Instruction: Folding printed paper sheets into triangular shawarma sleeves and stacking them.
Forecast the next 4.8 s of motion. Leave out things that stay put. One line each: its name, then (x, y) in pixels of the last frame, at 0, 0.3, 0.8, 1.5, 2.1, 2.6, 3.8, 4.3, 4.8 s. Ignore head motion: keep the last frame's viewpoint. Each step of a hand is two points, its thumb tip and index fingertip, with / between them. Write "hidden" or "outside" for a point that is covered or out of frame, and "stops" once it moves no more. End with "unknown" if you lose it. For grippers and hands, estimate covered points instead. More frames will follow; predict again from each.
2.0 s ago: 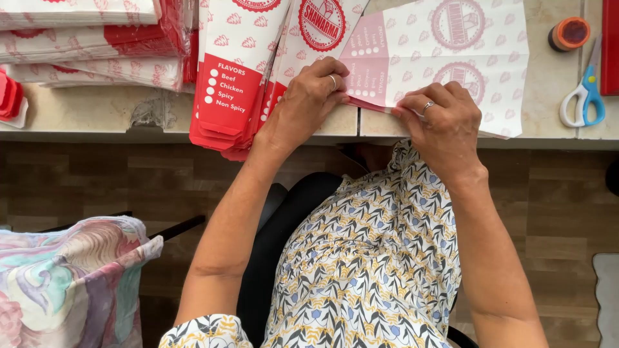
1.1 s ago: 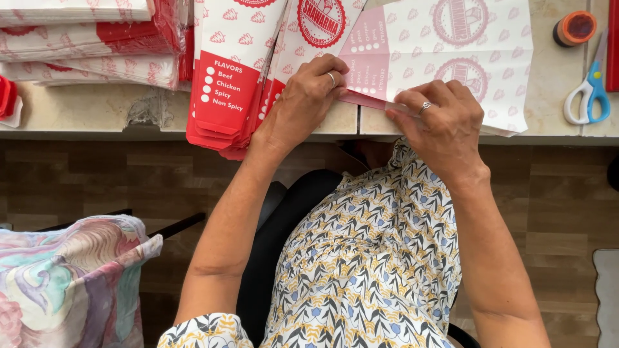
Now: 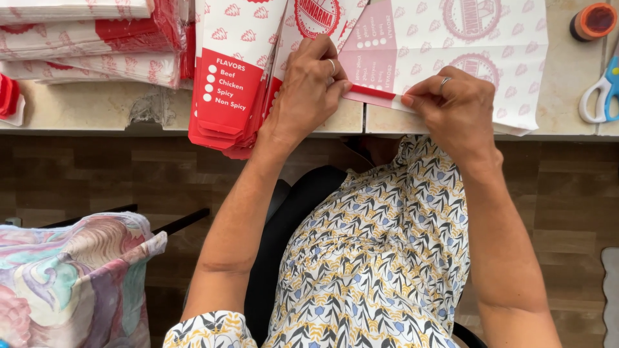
left hand: (351, 86)/(339, 85) (349, 80)/(335, 85) (372, 91)/(365, 88) (367, 123)/(403, 94) (401, 142)/(416, 95) (406, 164)/(450, 100) (406, 164)/(456, 101) (399, 151)/(454, 100) (378, 109)/(453, 98)
right hand: (403, 95)/(408, 92) (401, 96)/(408, 91) (401, 98)/(410, 94) (440, 103)/(448, 98) (438, 106)/(450, 100) (480, 110)/(492, 107) (497, 112)/(510, 112) (529, 124)/(539, 106) unknown

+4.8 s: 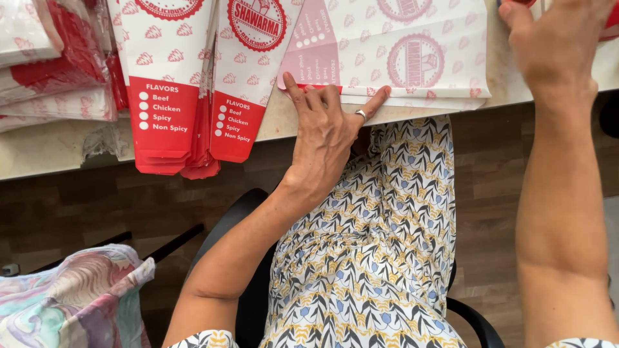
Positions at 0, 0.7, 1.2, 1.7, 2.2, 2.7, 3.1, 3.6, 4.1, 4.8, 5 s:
printed shawarma paper sheet: (395, 43) (394, 42) (395, 41) (424, 41) (414, 46) (411, 42) (413, 42) (417, 44) (421, 44) (417, 42) (417, 40)
small jar with orange lid: hidden (414, 100) (407, 100) (445, 102) (361, 96) (349, 91) (338, 85) (325, 79) (294, 72) (288, 72) (288, 72)
left hand: (326, 106)/(392, 86) (330, 113)/(391, 87) (335, 117)/(393, 87) (366, 127)/(418, 85) (374, 121)/(352, 86) (371, 122)/(358, 83) (384, 108)/(377, 87) (332, 90)/(325, 70) (301, 82)/(294, 65) (386, 125)/(379, 100) (384, 126)/(375, 100)

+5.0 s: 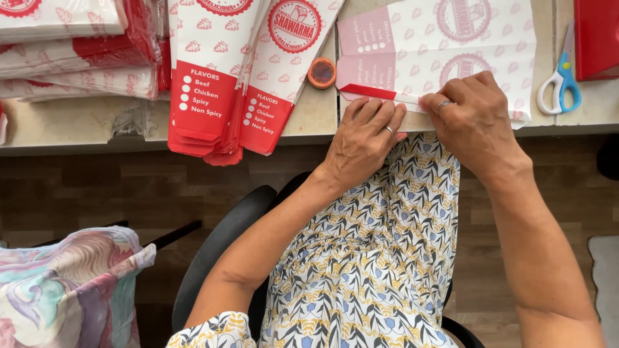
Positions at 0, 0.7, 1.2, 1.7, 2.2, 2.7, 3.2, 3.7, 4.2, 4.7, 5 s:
printed shawarma paper sheet: (445, 56) (442, 46) (446, 42) (450, 36) (440, 45) (441, 44) (450, 35) (448, 49) (448, 57) (448, 64) (450, 64)
left hand: (408, 130)/(403, 105) (404, 136)/(402, 106) (408, 136)/(403, 106) (415, 128)/(404, 105) (421, 108)/(401, 74) (423, 109)/(400, 72) (423, 107)/(400, 71) (422, 106)/(401, 73) (413, 96)/(403, 77) (383, 68)/(382, 72) (383, 71)/(383, 73)
right hand: (422, 98)/(427, 101) (434, 91)/(417, 89) (450, 75)/(446, 80) (424, 78)/(424, 84) (450, 23)/(447, 18) outside outside (435, 58)/(444, 54) (423, 75)/(427, 80) (424, 78)/(427, 82) (429, 82)/(429, 85)

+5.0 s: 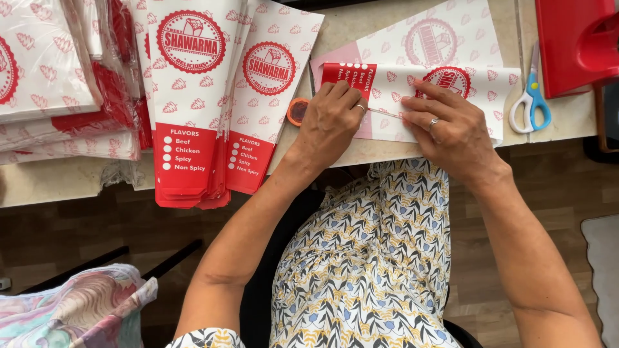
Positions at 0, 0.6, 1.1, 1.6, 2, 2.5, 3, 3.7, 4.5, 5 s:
small jar with orange lid: (298, 111) (298, 111) (298, 111) (298, 111) (298, 111) (298, 111) (298, 111) (384, 79) (359, 71) (417, 73)
left hand: (359, 103)/(359, 105) (349, 96)/(353, 104) (355, 97)/(359, 103) (364, 101)/(365, 107) (364, 103)/(371, 108) (367, 123)/(387, 114) (417, 174)/(418, 119) (411, 166)/(414, 127) (411, 169)/(419, 117) (409, 171)/(418, 115)
right hand: (404, 114)/(404, 117) (458, 128)/(461, 132) (461, 122)/(467, 128) (473, 136)/(477, 139) (486, 136)/(458, 136) (480, 142)/(457, 137) (451, 144)/(456, 138) (368, 90)/(367, 80) (355, 74)/(352, 65) (407, 81)/(407, 67)

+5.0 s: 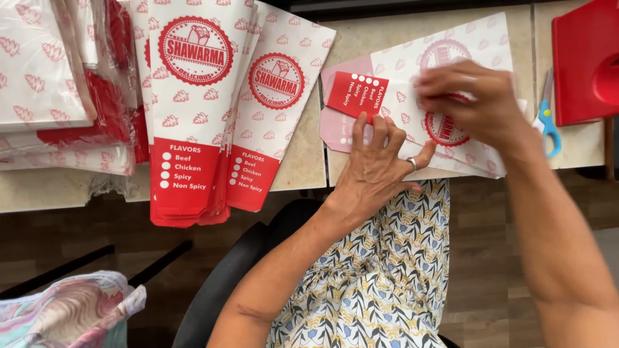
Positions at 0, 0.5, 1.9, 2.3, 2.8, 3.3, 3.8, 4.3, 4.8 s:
printed shawarma paper sheet: (426, 114) (430, 114) (428, 122) (449, 77) (184, 120) (196, 122) stops
printed shawarma paper sheet: (426, 64) (426, 64) (426, 64) (426, 64) (426, 64) (426, 94) (422, 101) (423, 98) (425, 110)
small jar with orange lid: (433, 97) (509, 106) (527, 164) (527, 158) (528, 141) (547, 134) stops
left hand: (416, 193)/(432, 139) (421, 192)/(434, 140) (393, 140)/(433, 137) (380, 100)/(428, 94) (225, 144)/(154, 122) (340, 153)/(342, 138) (361, 169)/(355, 149) (355, 154)/(357, 154) (357, 177)/(354, 159)
right hand: (422, 104)/(423, 90) (491, 117)/(495, 100) (512, 166)/(523, 161) (512, 160)/(523, 158) (517, 145)/(527, 144) (456, 177)/(470, 158) (483, 172)/(485, 174) (479, 168)/(477, 166) (383, 172)/(386, 174)

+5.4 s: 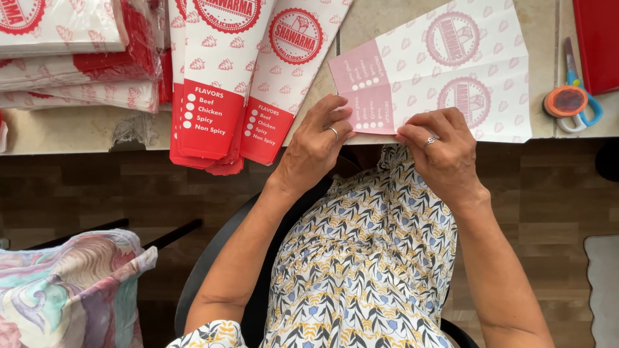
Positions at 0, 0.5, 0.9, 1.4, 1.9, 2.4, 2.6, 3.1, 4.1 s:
printed shawarma paper sheet: (440, 77) (439, 76) (437, 70) (438, 69) (447, 65) (448, 64) (448, 63) (451, 63) (457, 67)
left hand: (353, 130)/(347, 130) (355, 120)/(346, 125) (353, 118)/(345, 124) (359, 126)/(374, 120) (383, 135)/(376, 107) (401, 163)/(404, 112) (403, 163)/(404, 111) (401, 179)/(427, 111) (402, 173)/(443, 114)
right hand: (399, 131)/(400, 130) (400, 123)/(405, 122) (401, 123)/(406, 119) (399, 125)/(408, 120) (401, 111)/(411, 108) (428, 116)/(437, 112) (425, 116)/(434, 112) (459, 121)/(472, 116) (480, 121)/(499, 121)

